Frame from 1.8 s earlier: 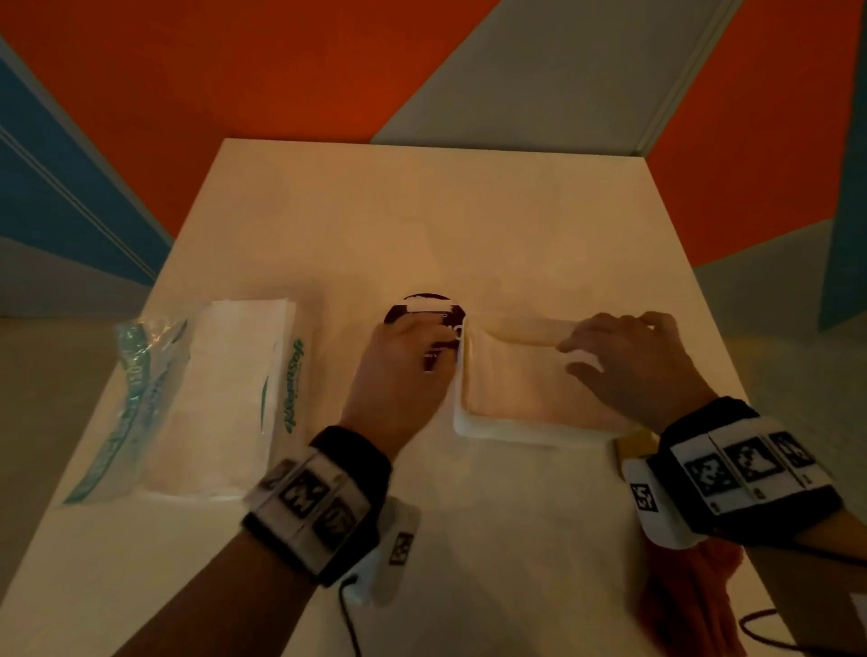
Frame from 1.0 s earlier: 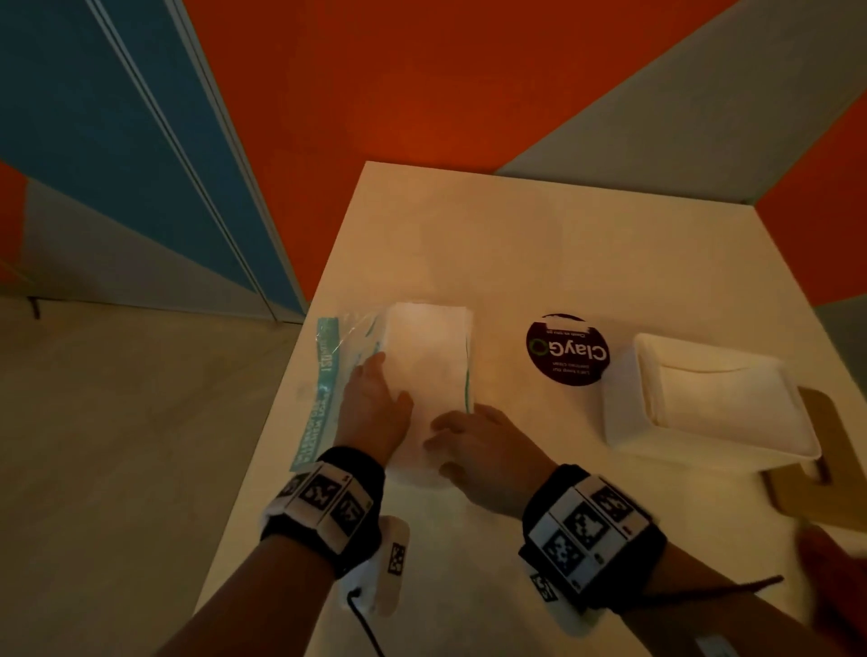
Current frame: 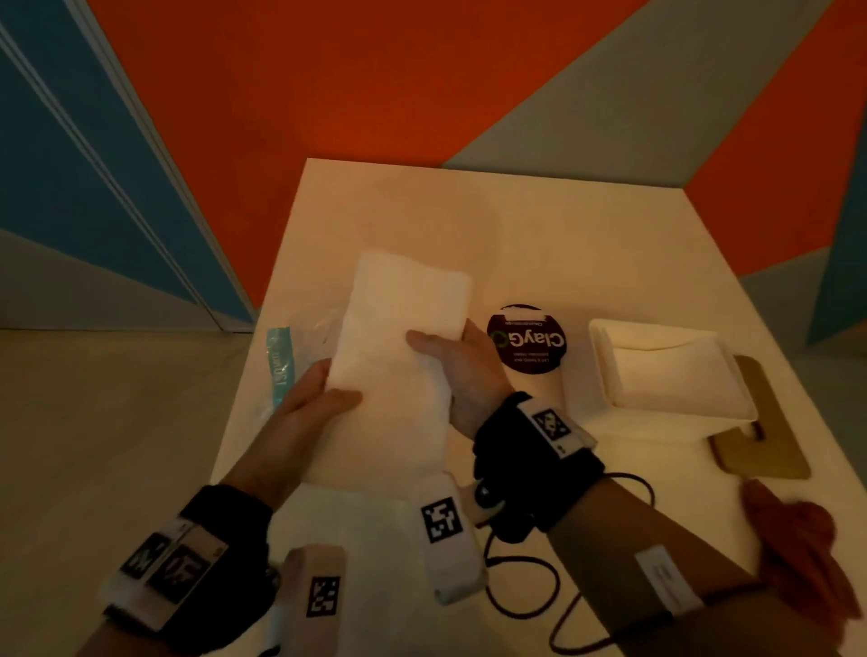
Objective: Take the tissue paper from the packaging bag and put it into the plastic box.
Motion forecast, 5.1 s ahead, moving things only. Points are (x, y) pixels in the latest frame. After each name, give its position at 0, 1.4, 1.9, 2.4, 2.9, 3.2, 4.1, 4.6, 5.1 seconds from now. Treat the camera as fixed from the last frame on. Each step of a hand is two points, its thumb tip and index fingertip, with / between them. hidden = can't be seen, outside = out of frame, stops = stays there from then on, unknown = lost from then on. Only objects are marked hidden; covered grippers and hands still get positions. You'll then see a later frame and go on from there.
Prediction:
stack of white tissue paper: (393, 373) (743, 360) (697, 370) (695, 369) (675, 370) (679, 370) (684, 366) (710, 366) (686, 369)
left hand: (359, 396)/(369, 357) (689, 339)/(656, 310) (633, 366)/(616, 300) (629, 373)/(618, 351) (613, 380)/(595, 360) (619, 381)/(585, 387) (602, 451)/(608, 433) (672, 400)/(641, 396) (622, 398)/(621, 390)
right hand: (404, 338)/(412, 311) (769, 367)/(774, 351) (733, 361)/(728, 313) (716, 383)/(727, 325) (706, 395)/(708, 365) (695, 412)/(706, 439) (730, 420)/(702, 428) (744, 372)/(749, 364) (711, 330)/(711, 336)

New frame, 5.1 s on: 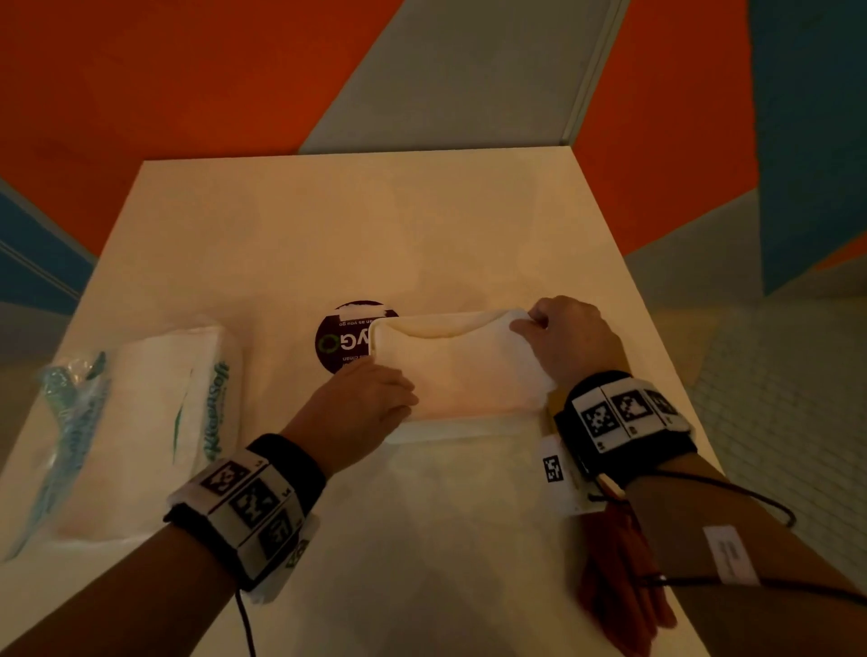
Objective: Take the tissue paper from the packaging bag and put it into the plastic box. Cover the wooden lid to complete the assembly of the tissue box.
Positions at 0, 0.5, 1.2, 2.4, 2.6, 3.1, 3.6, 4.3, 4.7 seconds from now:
stack of white tissue paper: (461, 370) (465, 369) (465, 367) hidden hidden (448, 351) (457, 351) (466, 347) (466, 347)
slotted wooden lid: (557, 402) (557, 402) (593, 399) (414, 336) (424, 335) (419, 344) (439, 355) (447, 357) (446, 356)
left hand: (409, 406)/(417, 395) (442, 358)/(449, 302) (445, 358)/(436, 368) (410, 347)/(412, 362) (403, 339)/(409, 352) (374, 325)/(392, 318) (391, 352)/(378, 337) (388, 359)/(381, 347) (389, 366)/(386, 358)
right hand: (515, 316)/(527, 321) (499, 332)/(512, 333) (533, 438)/(569, 382) (486, 404)/(424, 344) (486, 403)/(437, 338) (461, 387)/(453, 344) (489, 358)/(474, 343) (526, 348)/(541, 321) (525, 354)/(535, 331)

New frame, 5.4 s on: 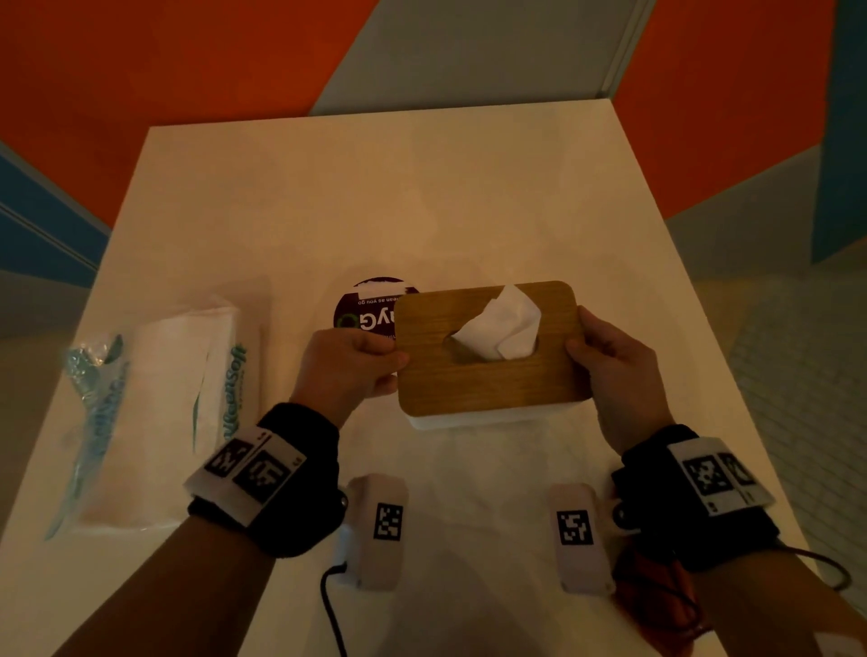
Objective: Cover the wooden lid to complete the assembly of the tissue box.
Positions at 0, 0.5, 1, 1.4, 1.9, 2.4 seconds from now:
left hand: (406, 356)/(400, 351) (409, 296)/(409, 301) (472, 367)/(430, 286) (491, 406)/(443, 300) (417, 373)/(422, 325) (417, 379)/(417, 337)
right hand: (570, 338)/(575, 309) (553, 298)/(560, 268) (521, 295)/(524, 279) (556, 313)/(557, 319) (568, 380)/(580, 326) (570, 381)/(580, 329)

